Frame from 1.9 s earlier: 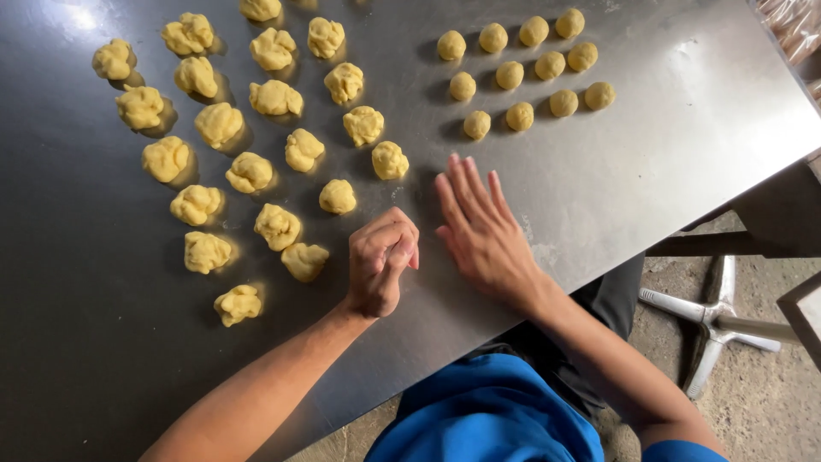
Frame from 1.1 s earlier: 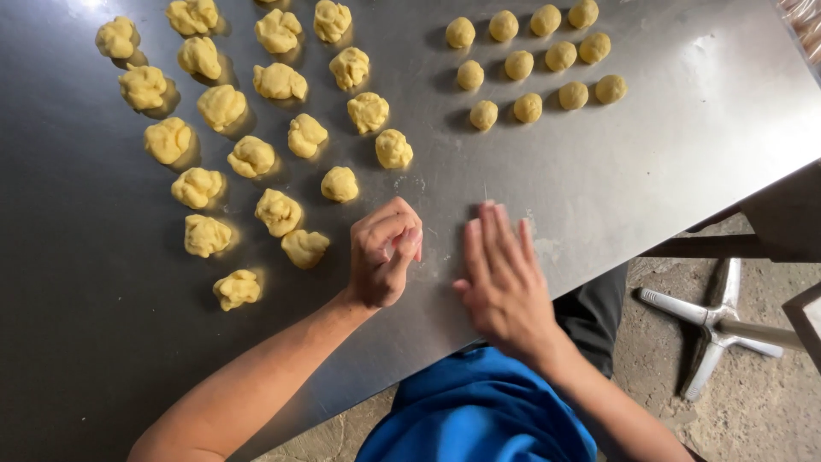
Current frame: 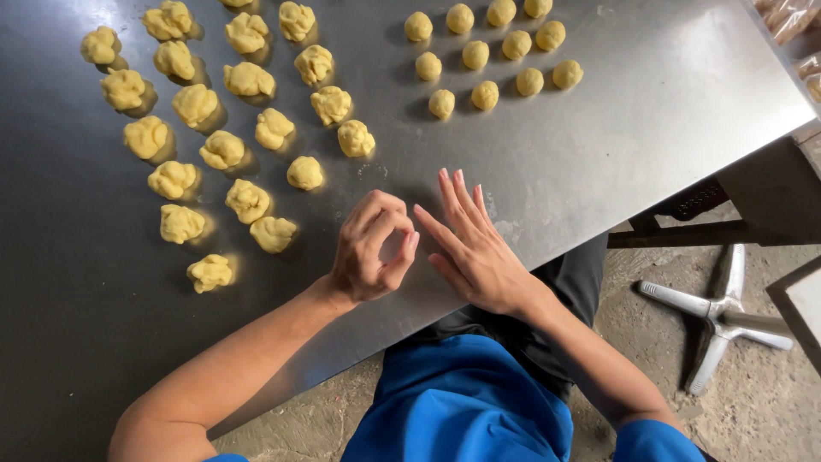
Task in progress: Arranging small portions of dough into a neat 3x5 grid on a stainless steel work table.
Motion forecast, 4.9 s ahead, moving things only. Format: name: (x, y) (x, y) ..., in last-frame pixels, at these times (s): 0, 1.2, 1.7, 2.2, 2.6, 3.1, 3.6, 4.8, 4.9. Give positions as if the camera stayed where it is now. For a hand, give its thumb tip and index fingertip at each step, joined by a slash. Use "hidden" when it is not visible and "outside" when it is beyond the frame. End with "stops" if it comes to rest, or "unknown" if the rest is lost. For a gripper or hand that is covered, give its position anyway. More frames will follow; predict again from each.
left hand: (415, 232)/(410, 239) (452, 213)/(468, 179) (468, 236)/(464, 176) (491, 209)/(494, 165) (506, 231)/(503, 177) (498, 243)/(506, 194) (457, 251)/(455, 207) (488, 218)/(495, 178) (472, 193)/(478, 152)
right hand: (431, 256)/(416, 208) (512, 425)/(547, 383) (413, 236)/(447, 229) (419, 127)/(445, 134) (423, 117)/(451, 125) (432, 100)/(451, 110) (429, 91)/(453, 101) (433, 87)/(461, 98) (435, 86)/(463, 98)

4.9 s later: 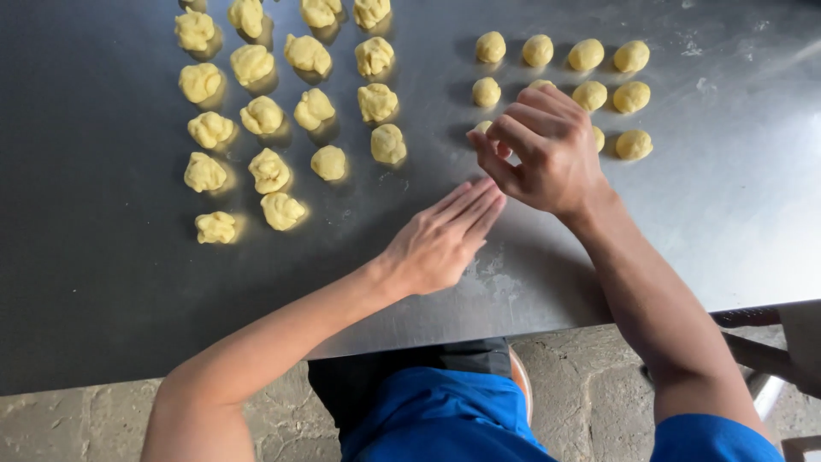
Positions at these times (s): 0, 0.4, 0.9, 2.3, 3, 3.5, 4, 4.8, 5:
left hand: (482, 242)/(501, 205) (485, 298)/(500, 253) (468, 304)/(480, 264) (424, 253)/(438, 211) (431, 300)/(446, 262) (425, 300)/(433, 256) (418, 277)/(426, 239) (493, 278)/(513, 241) (443, 248)/(458, 209)
right hand: (470, 132)/(497, 151) (462, 145)/(486, 162) (461, 142)/(488, 159) (464, 142)/(491, 162) (465, 140)/(493, 160) (464, 144)/(488, 161) (461, 149)/(485, 161) (455, 136)/(483, 158) (457, 140)/(480, 157)

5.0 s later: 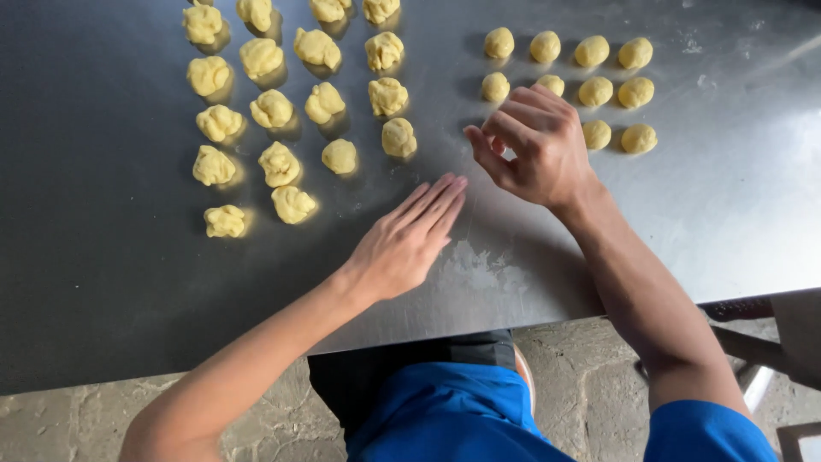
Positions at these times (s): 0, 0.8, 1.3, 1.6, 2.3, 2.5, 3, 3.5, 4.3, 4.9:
left hand: (451, 237)/(466, 197) (448, 313)/(459, 270) (431, 289)/(435, 242) (487, 236)/(508, 199) (447, 231)/(458, 192) (443, 292)/(458, 253) (438, 264)/(449, 225) (456, 247)/(474, 210) (447, 325)/(470, 294) (475, 310)/(495, 264)
right hand: (468, 126)/(490, 144) (462, 131)/(483, 148) (461, 136)/(485, 154) (460, 144)/(486, 162) (463, 143)/(490, 161) (464, 143)/(492, 163) (467, 148)/(486, 167) (453, 164)/(482, 179) (438, 176)/(460, 190) (461, 139)/(483, 162)

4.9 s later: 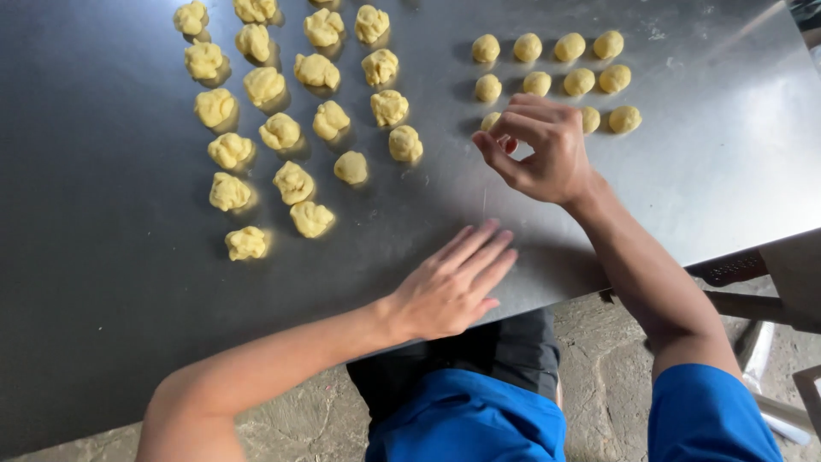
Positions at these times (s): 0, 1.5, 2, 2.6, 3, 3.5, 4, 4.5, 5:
left hand: (501, 296)/(515, 248) (421, 253)/(427, 248) (423, 250)/(428, 247) (423, 252)/(427, 252) (426, 251)/(431, 251) (420, 246)/(428, 247) (415, 244)/(422, 245) (417, 239)/(421, 239) (406, 220)/(401, 212)
right hand: (472, 132)/(494, 152) (454, 255)/(462, 205) (458, 254)/(471, 203) (431, 233)/(420, 189) (414, 252)/(409, 223) (421, 231)/(414, 204) (429, 208)/(422, 171) (437, 205)/(434, 165) (440, 204)/(439, 167)

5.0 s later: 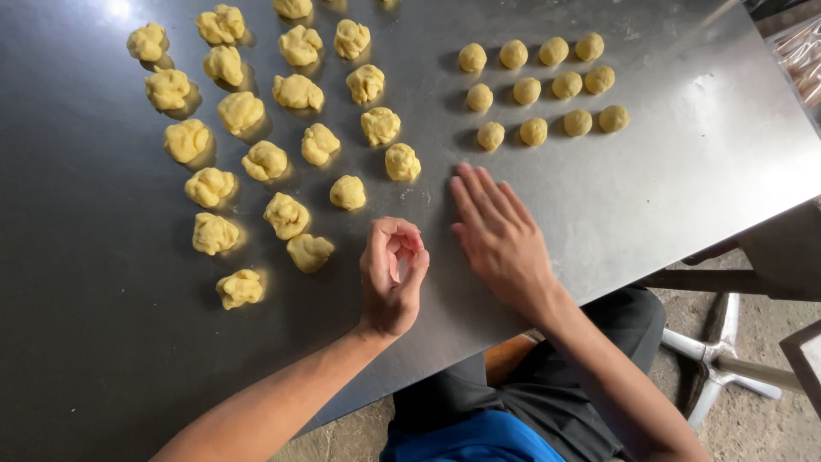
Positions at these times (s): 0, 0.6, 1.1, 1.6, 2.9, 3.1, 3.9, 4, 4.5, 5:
left hand: (423, 250)/(417, 243) (422, 250)/(415, 244) (400, 248)/(409, 240) (404, 251)/(419, 247) (427, 251)/(423, 253) (430, 251)/(424, 253) (434, 255)/(431, 254) stops
right hand: (454, 229)/(449, 191) (491, 262)/(493, 224) (487, 256)/(485, 221) (495, 251)/(487, 220) (442, 235)/(424, 202) (497, 249)/(490, 216) (455, 223)/(446, 192) (474, 206)/(465, 176) (504, 258)/(509, 206) (477, 252)/(497, 221)

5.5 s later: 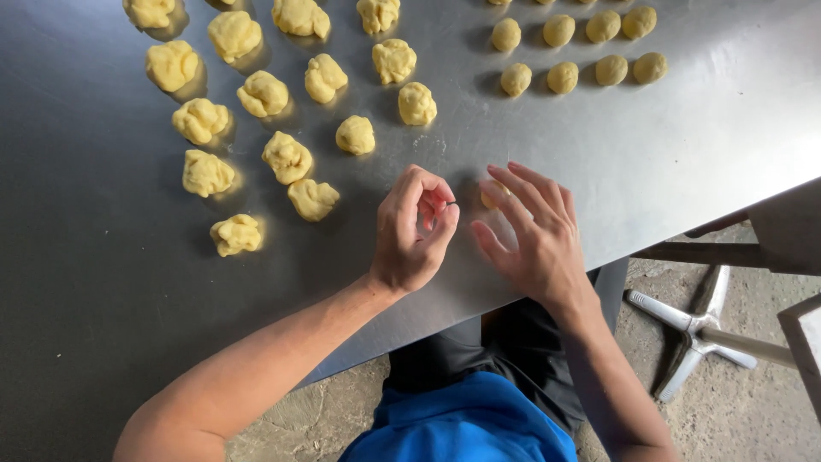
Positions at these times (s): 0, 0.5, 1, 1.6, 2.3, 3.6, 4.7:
small yellow dough ball: (491, 194) (485, 203) (480, 212) hidden hidden hidden hidden
left hand: (453, 207)/(447, 206) (452, 203)/(446, 207) (450, 199)/(447, 205) (451, 198)/(448, 204) (428, 206)/(444, 215) (453, 222)/(444, 224) (451, 205)/(442, 214)
right hand: (481, 218)/(487, 189) (446, 236)/(456, 183) (451, 249)/(458, 200) (492, 216)/(504, 167) (459, 241)/(456, 199) (504, 214)/(517, 168) (454, 239)/(453, 203)

